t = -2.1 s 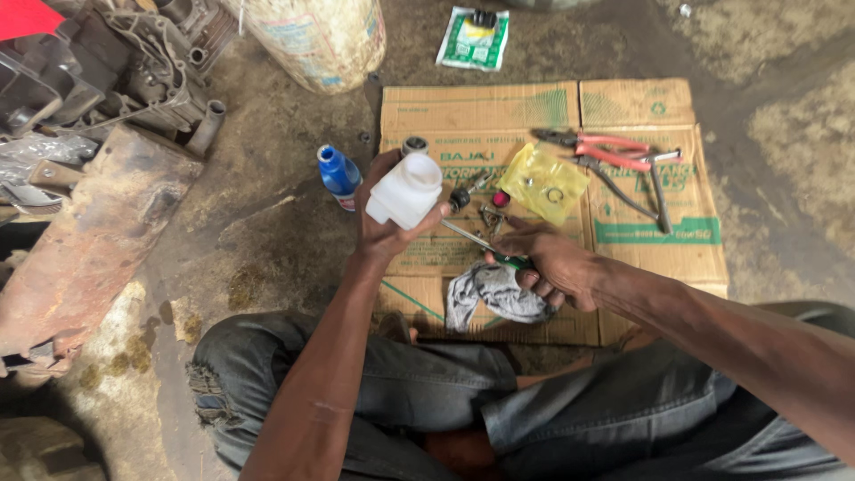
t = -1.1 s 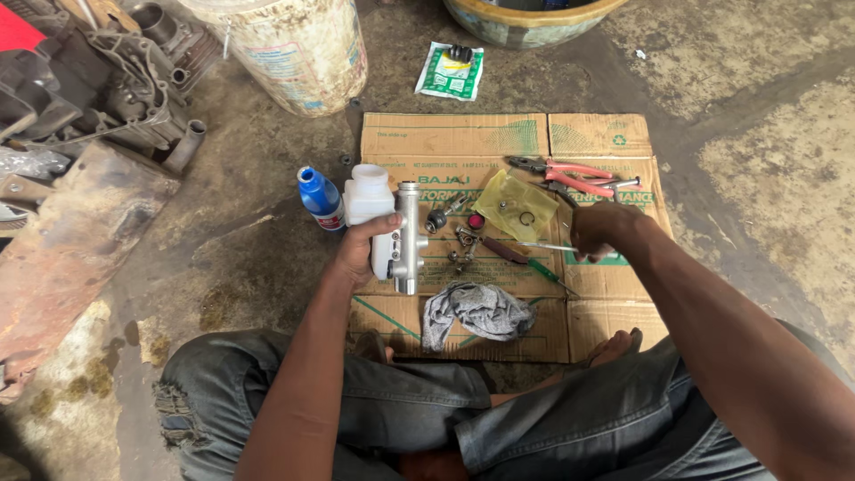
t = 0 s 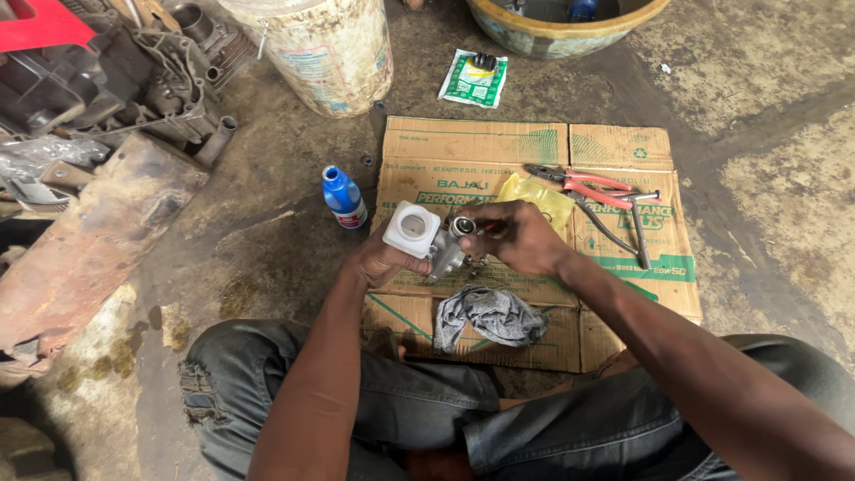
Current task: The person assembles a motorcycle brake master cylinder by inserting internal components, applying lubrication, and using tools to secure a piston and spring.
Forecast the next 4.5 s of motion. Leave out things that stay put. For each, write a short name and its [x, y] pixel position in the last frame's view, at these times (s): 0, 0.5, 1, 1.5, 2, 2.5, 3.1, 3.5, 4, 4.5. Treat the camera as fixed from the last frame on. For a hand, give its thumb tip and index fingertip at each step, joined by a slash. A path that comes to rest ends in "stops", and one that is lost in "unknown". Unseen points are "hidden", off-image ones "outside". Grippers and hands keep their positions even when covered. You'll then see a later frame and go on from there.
brake master cylinder with white reservoir: [430, 240] [415, 230] [408, 226] [418, 228] [423, 230] [417, 234] [413, 228] stops
metal T-handle socket wrench: [639, 227] [639, 227] [634, 222] [643, 202] [394, 176] [380, 181] [360, 180] [352, 180] [355, 186] [346, 188]
left hand: [429, 267]/[436, 221] [401, 258]/[411, 189] [404, 251]/[398, 208] [419, 239]/[414, 209] [440, 243]/[419, 205] [402, 180]/[409, 202] [378, 165]/[402, 198] [392, 167]/[402, 199] [396, 175]/[407, 203] [393, 177]/[403, 205]
right hand: [465, 247]/[458, 218] [444, 244]/[435, 215] [620, 207]/[650, 220] [639, 200]/[648, 211] [415, 158]/[424, 181] [416, 177]/[417, 195] [434, 173]/[430, 167] [426, 174]/[431, 169] [428, 182]/[432, 176] [586, 199]/[592, 185]

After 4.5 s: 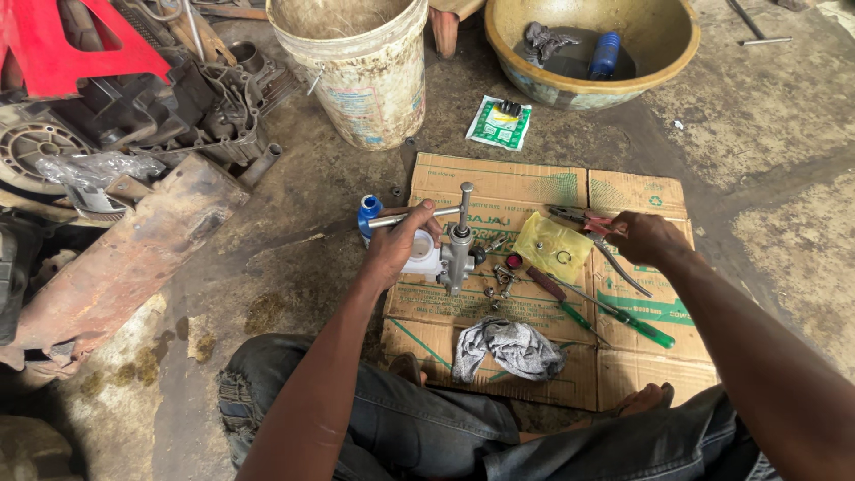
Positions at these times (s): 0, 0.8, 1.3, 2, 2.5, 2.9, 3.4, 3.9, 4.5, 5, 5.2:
brake master cylinder with white reservoir: [442, 257] [444, 258] [444, 259] [443, 258] [443, 261] [446, 261] [445, 259] [447, 262] [416, 300] [434, 289] [436, 301]
large green-handled screwdriver: [620, 315] [620, 315] [620, 315] [620, 315] [620, 315] [620, 315] [620, 315] [620, 315] [622, 321] [591, 361] [611, 384]
metal T-handle socket wrench: [427, 214] [428, 215] [425, 218] [425, 218] [426, 218] [427, 220] [419, 234] [414, 279] hidden hidden hidden
red-handled combination pliers: [597, 223] [563, 205] [515, 117] [489, 177] [492, 198] [494, 206] [565, 221] [625, 255] [651, 275] stops
left hand: [431, 206]/[437, 232] [432, 207]/[437, 234] [431, 208]/[437, 234] [431, 209]/[440, 229] [436, 212]/[444, 229] [438, 215]/[444, 230] [443, 225]/[441, 221] [447, 243]/[444, 233] [430, 303]/[446, 262] [456, 292]/[453, 254] [453, 312]/[451, 261]
right hand: [606, 239]/[611, 226] [595, 206]/[557, 196] [520, 178]/[526, 93] [502, 208]/[488, 175] [502, 221]/[489, 184] [513, 241]/[490, 191] [558, 234]/[558, 203] [623, 275]/[624, 238] [582, 303]/[568, 283] [576, 343]/[547, 320] [573, 342]/[550, 325]

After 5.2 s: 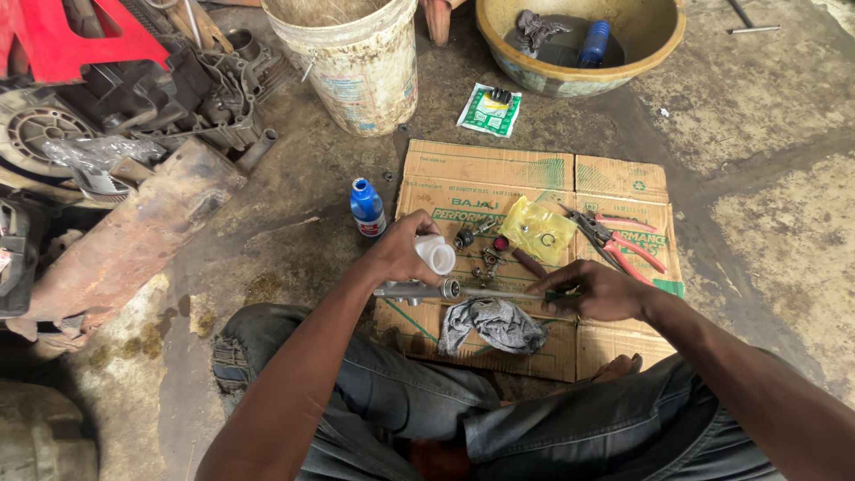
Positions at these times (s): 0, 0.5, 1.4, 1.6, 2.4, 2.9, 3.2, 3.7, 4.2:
brake master cylinder with white reservoir: [422, 274] [461, 340] [440, 319] [451, 321] [478, 337] stops
large green-handled screwdriver: [538, 297] [577, 331] [516, 242] [523, 240] [525, 238] [526, 244] [525, 248] [509, 260] [516, 248]
left hand: [438, 284]/[437, 237] [475, 342]/[480, 304] [450, 304]/[451, 288] [460, 304]/[463, 287] [469, 319]/[478, 304] stops
right hand: [548, 310]/[527, 295] [585, 336]/[575, 319] [561, 184]/[554, 202] [563, 172]/[558, 193] [541, 169]/[535, 186] [541, 176]/[539, 196] [545, 178]/[544, 199] [524, 199]/[525, 220] [527, 192]/[526, 216]

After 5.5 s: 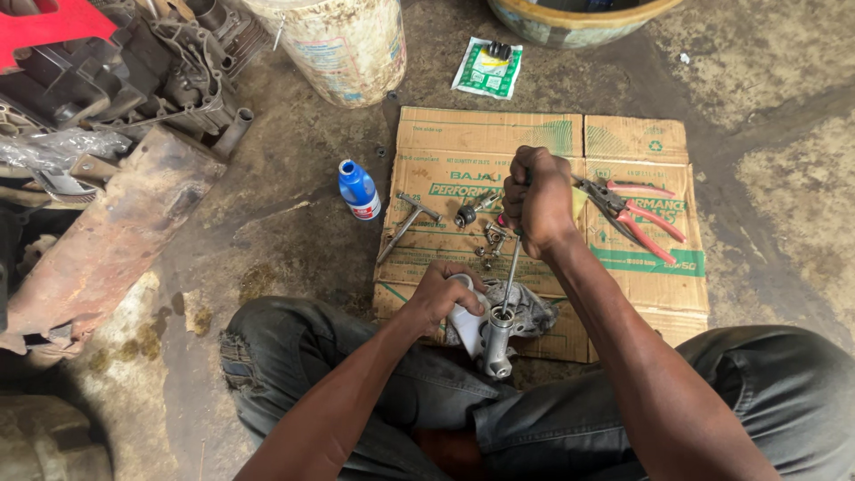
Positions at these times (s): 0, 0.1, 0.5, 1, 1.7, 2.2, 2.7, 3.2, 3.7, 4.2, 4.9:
brake master cylinder with white reservoir: [484, 330] [486, 329] [485, 329] [482, 330] [451, 286] [455, 251] [473, 214] [430, 207] [438, 216] [432, 216] [453, 228]
large green-handled screwdriver: [518, 244] [511, 257] [499, 263] [474, 272] [641, 232] [620, 234] [587, 238] [532, 244] stops
grey cloth rag: [525, 310] [525, 310] [525, 310] [525, 310] [525, 310] [525, 310] [525, 310] [525, 310] [525, 310] [491, 302] [491, 240]
left hand: [478, 308]/[482, 294] [479, 307]/[482, 293] [476, 307]/[481, 293] [472, 310]/[477, 294] [440, 270]/[449, 240] [435, 190]/[440, 186] [460, 197]/[470, 205] [434, 191]/[445, 199] [446, 199]/[450, 205] [436, 197]/[444, 203] [477, 232]/[473, 226]
right hand: [529, 155]/[529, 180] [518, 169]/[520, 193] [503, 171]/[505, 195] [470, 171]/[477, 195] [615, 129]/[610, 144] [488, 218]/[487, 212] [509, 194]/[486, 203] [535, 334]/[521, 326] [529, 399]/[511, 381] [505, 286]/[502, 275] [502, 216]/[523, 190]

